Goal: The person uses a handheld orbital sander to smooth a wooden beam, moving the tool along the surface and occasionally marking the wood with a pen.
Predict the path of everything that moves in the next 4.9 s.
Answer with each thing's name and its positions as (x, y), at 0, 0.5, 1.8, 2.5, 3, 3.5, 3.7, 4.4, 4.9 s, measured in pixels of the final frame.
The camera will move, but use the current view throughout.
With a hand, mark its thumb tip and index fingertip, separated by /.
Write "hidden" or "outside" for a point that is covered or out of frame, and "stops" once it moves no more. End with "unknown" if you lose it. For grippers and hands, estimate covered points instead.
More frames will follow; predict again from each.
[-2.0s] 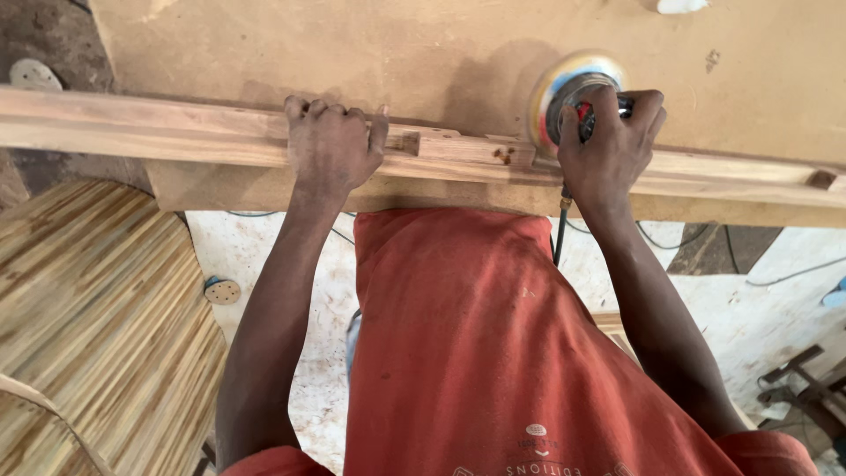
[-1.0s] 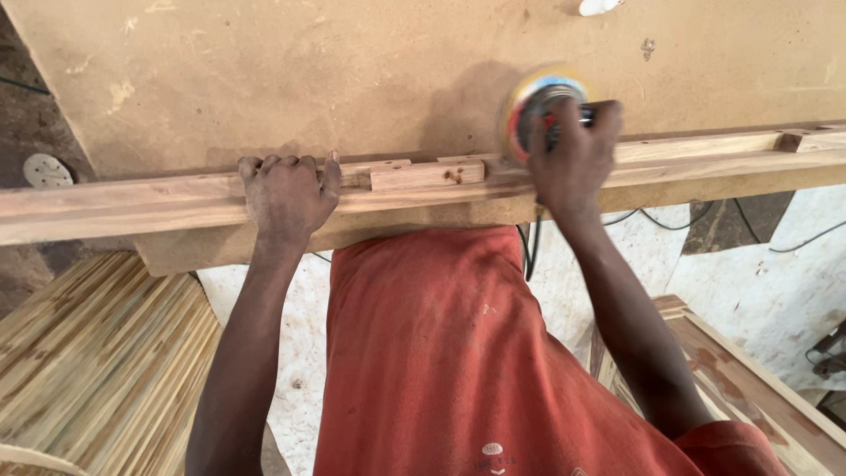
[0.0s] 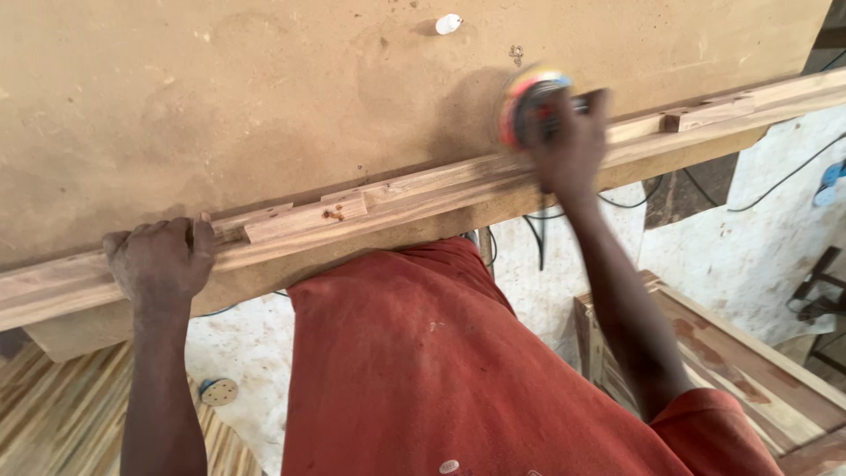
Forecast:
handheld orbital sander: (539, 111) (636, 108) (554, 106) (380, 158) (346, 172) (330, 180) (329, 175) (334, 171) (319, 180)
long wooden beam: (502, 175) (530, 179) (507, 167) (457, 202) (420, 217) (400, 225) (393, 223) (380, 229) (378, 233)
left hand: (202, 217)/(188, 244) (214, 223)/(202, 241) (235, 226)/(225, 260) (248, 220)/(236, 242) (181, 231)/(171, 262) (184, 228)/(176, 251) (182, 226)/(175, 252) (186, 224)/(182, 249) (181, 227)/(178, 254)
right hand: (532, 116)/(551, 99) (639, 106)/(661, 96) (565, 111)/(574, 106) (389, 176)/(394, 162) (351, 182)/(352, 166) (336, 185)/(338, 170) (339, 179)/(342, 168) (341, 177)/(343, 164) (326, 183)/(330, 172)

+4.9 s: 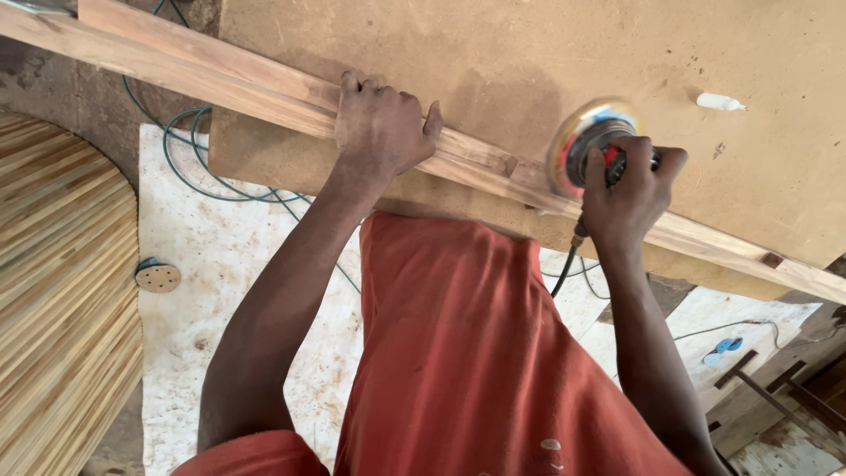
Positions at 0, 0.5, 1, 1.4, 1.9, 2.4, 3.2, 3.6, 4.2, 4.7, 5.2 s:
handheld orbital sander: (598, 148) (609, 151) (562, 131) (719, 164) (729, 185) (796, 237) outside outside outside outside outside
long wooden beam: (671, 231) (681, 231) (655, 232) (684, 218) (656, 221) (692, 242) (702, 238) (700, 242) (695, 231) (705, 222) (698, 250)
left hand: (435, 107)/(394, 128) (429, 101)/(387, 125) (428, 96)/(394, 116) (496, 145)/(460, 105) (605, 196)/(585, 155) (639, 226)/(620, 184) (772, 296)/(759, 247) (764, 283)/(754, 244) (760, 284)/(750, 244) (735, 265)/(722, 221) (704, 274)/(690, 227)
right hand: (602, 155)/(620, 148) (609, 158)/(628, 152) (547, 146)/(569, 128) (712, 167)/(737, 163) (705, 209)/(711, 192) (774, 253)/(795, 243) outside outside outside outside outside

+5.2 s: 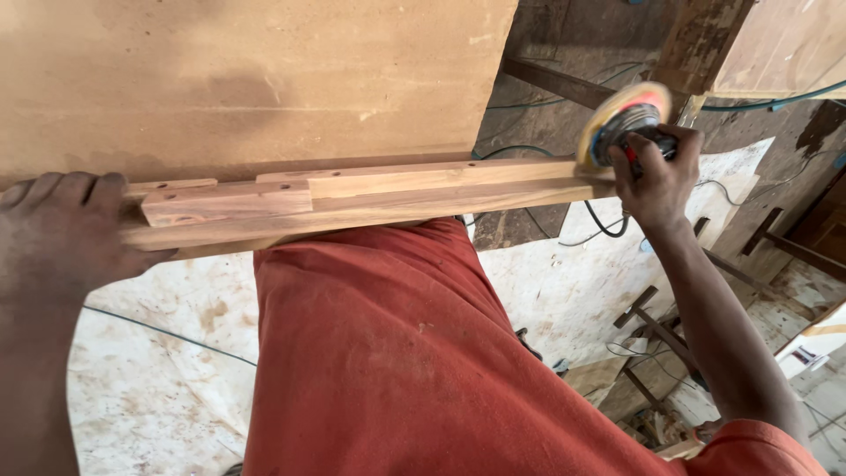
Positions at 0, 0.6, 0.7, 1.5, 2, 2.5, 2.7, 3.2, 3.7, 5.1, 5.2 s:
handheld orbital sander: (627, 130) (615, 121) (599, 121) (454, 134) (343, 173) (181, 179) (141, 188) (161, 180) (168, 177) (349, 229) (388, 218)
long wooden beam: (145, 218) outside outside outside outside outside outside outside outside outside outside
left hand: (184, 251)/(106, 186) (176, 255)/(113, 221) (171, 256)/(116, 209) (168, 263)/(115, 215) (174, 261)/(120, 202) (147, 249)/(106, 202) (123, 256)/(54, 190) (69, 252)/(38, 205) (63, 250)/(35, 206) (194, 238)/(161, 171) (188, 243)/(143, 165)
right hand: (615, 151)/(634, 143) (603, 148)/(625, 135) (587, 148)/(609, 133) (451, 157)/(467, 147) (349, 196)/(348, 176) (196, 205)/(183, 188) (156, 214)/(142, 201) (170, 196)/(165, 184) (174, 199)/(175, 193) (319, 245)/(346, 229) (355, 230)/(388, 217)

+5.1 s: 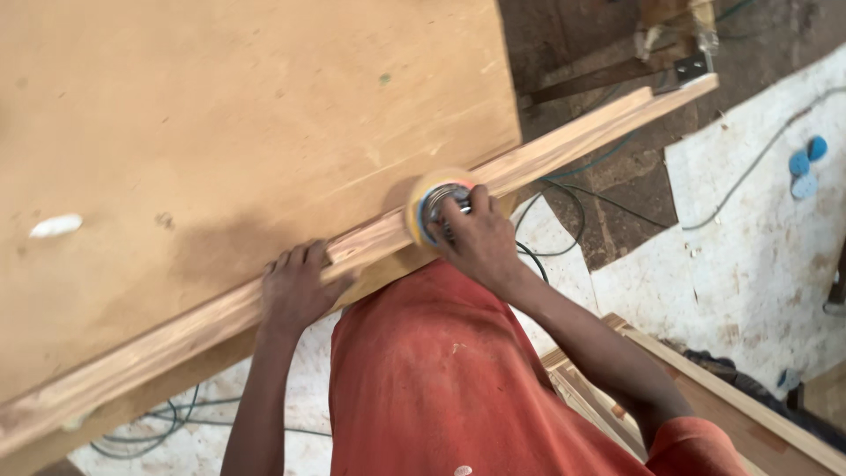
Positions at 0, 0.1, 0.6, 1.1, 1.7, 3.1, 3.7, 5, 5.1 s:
handheld orbital sander: (444, 209) (467, 187) (617, 101) (534, 140) (597, 95) (596, 129) (606, 122) (643, 124) (601, 130)
long wooden beam: (165, 344) (159, 345) (174, 343) (166, 338) (169, 340) (162, 340) (164, 367) (151, 346) (150, 348)
left hand: (357, 276)/(322, 245) (355, 284)/(312, 249) (339, 280)/(302, 258) (344, 287)/(302, 254) (330, 280)/(297, 254) (320, 294)/(286, 260) (330, 311)/(293, 278) (327, 300)/(293, 267) (329, 294)/(295, 260)
right hand: (431, 232)/(442, 211) (449, 209)/(467, 187) (618, 93)/(641, 84) (520, 160)/(535, 140) (597, 86)/(615, 83) (598, 127)/(612, 118) (606, 122)/(625, 108) (658, 112)/(669, 112) (606, 125)/(623, 120)

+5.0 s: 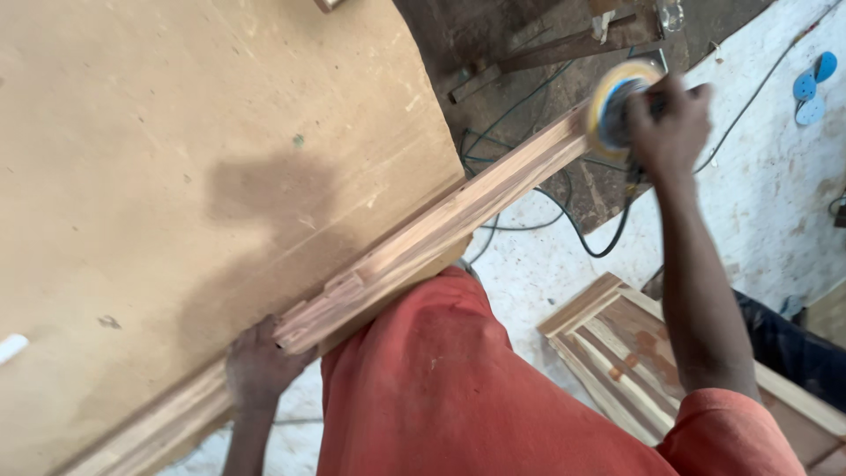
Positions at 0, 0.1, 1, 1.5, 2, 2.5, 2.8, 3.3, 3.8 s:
handheld orbital sander: (625, 112) (575, 130) (586, 123) (420, 219) (465, 188) (504, 171) (430, 242) (478, 172) (378, 244)
long wooden beam: (152, 431) (150, 435) (157, 411) (171, 418) (172, 411) (192, 422) (317, 323) (249, 405) (135, 444)
left hand: (313, 345)/(275, 320) (314, 341)/(275, 315) (315, 330)/(282, 301) (320, 328)/(288, 291) (308, 330)/(287, 302) (316, 346)/(292, 314) (315, 340)/(298, 314) (267, 351)/(255, 324) (271, 356)/(230, 317)
right hand: (641, 97)/(655, 94) (579, 124)/(599, 116) (597, 122)/(614, 108) (407, 236)/(421, 221) (456, 203)/(471, 192) (500, 187)/(509, 167) (421, 283)/(407, 258) (473, 171)/(483, 152) (370, 260)/(383, 246)

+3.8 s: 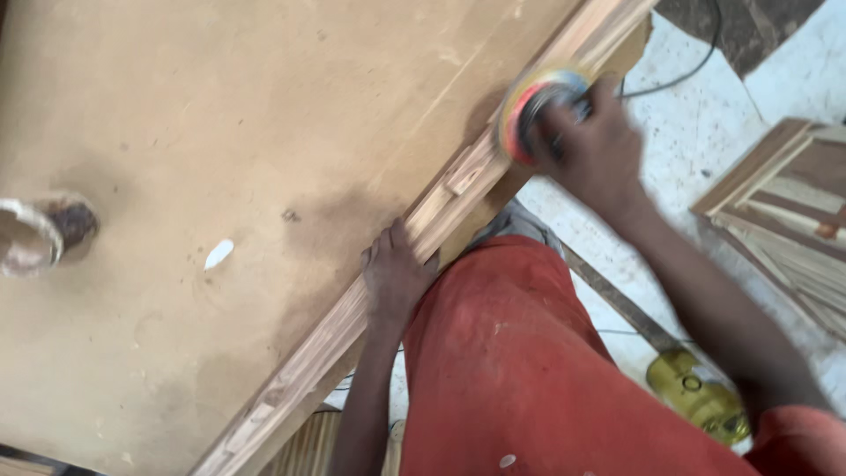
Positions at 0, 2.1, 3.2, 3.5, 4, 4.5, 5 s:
handheld orbital sander: (545, 118) outside (494, 176) (547, 136) (583, 88) (278, 352) (388, 238)
long wooden beam: (346, 321) hidden (447, 216) (464, 209) (442, 219) (377, 241) (397, 240)
right hand: (535, 138)/(551, 117) outside (489, 204)/(481, 184) (533, 159)/(545, 139) (596, 90)/(610, 69) (285, 370)/(269, 363) (388, 253)/(396, 241)

